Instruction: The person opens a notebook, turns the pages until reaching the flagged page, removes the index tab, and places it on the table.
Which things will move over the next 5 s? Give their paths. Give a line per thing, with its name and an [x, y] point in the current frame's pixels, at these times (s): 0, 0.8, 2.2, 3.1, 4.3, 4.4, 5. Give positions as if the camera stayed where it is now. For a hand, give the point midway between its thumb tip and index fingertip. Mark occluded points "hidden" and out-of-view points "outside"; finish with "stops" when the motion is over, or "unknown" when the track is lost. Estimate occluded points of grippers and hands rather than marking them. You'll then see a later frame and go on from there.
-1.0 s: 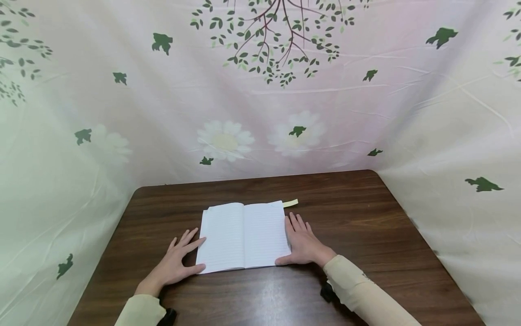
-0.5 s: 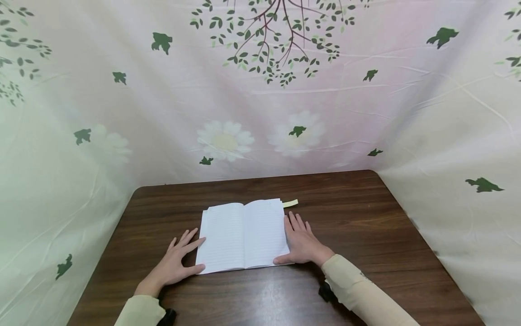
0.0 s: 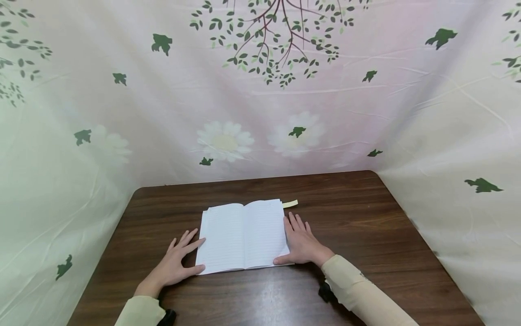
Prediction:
right hand: [282, 241] [279, 236] [257, 232] [241, 255] [262, 249] [263, 249] [269, 247]

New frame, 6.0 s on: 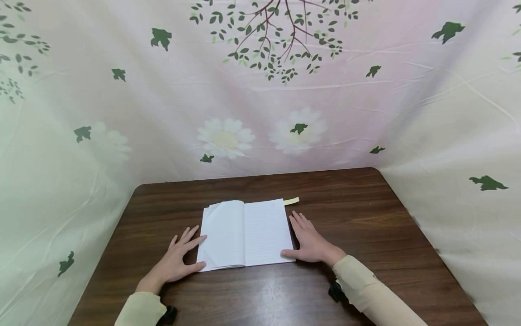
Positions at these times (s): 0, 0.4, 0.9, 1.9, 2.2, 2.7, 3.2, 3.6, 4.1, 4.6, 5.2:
right hand: [289, 236] [289, 236] [287, 237] [285, 236] [284, 235] [280, 233] [275, 232] [270, 232] [268, 232] [263, 234] [255, 236]

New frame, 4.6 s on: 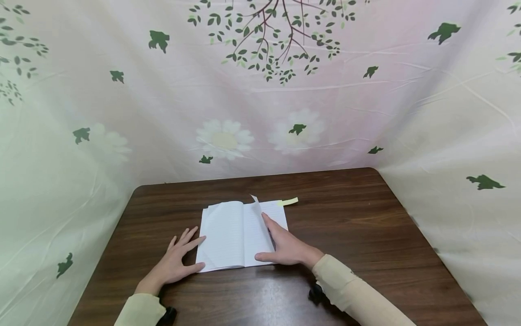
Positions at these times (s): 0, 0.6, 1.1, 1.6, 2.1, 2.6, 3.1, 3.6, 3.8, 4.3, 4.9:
right hand: [262, 235] [254, 236] [251, 231] [244, 236] [239, 240] [237, 246] [234, 251] [244, 247] [249, 245] [259, 242] [270, 238]

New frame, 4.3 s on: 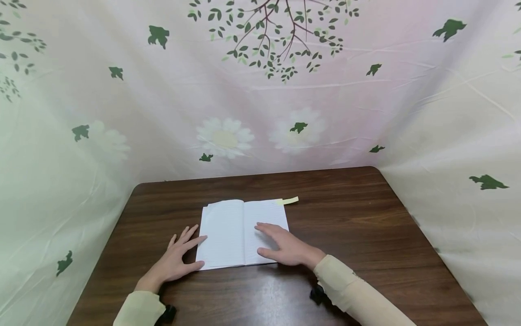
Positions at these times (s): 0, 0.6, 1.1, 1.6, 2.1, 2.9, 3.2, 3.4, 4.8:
left hand: [208, 252] [208, 252] [209, 250] [223, 236] [236, 239] [229, 248] stops
right hand: [259, 241] [270, 237] [272, 236] [273, 236] [274, 235] [275, 234] [276, 232] [278, 230] [291, 204]

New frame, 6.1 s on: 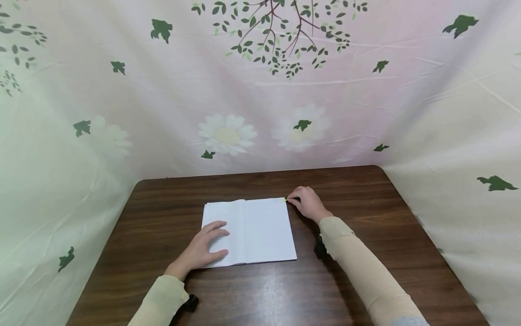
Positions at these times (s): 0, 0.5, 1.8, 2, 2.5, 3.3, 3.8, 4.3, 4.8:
yellow index tab: [287, 199] [290, 197] [299, 213] stops
right hand: [292, 201] [295, 199] [307, 215] [308, 217] [306, 219] [302, 220] [298, 219] stops

